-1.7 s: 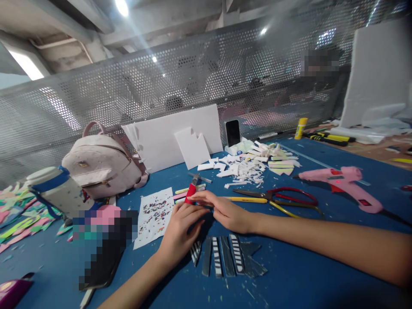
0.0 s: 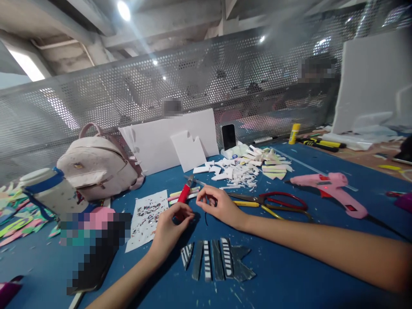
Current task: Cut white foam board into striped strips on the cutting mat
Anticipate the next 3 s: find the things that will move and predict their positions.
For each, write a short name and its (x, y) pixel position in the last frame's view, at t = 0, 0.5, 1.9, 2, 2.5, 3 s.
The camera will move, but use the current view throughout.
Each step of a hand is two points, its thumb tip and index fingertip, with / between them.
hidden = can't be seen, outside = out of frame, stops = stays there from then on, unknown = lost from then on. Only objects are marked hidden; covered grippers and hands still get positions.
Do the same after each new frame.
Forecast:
thin black strip: (205, 214) (194, 216) (193, 218) (192, 219) hidden hidden
left hand: (191, 215)/(191, 214) (190, 217)/(187, 209) (193, 219)/(190, 215) (193, 219)/(190, 215) (197, 224)/(202, 228) (198, 227)/(204, 232)
right hand: (197, 203)/(199, 204) (197, 213)/(197, 214) (197, 219)/(195, 219) (197, 219)/(194, 219) (203, 194)/(202, 195) (201, 205)/(198, 205)

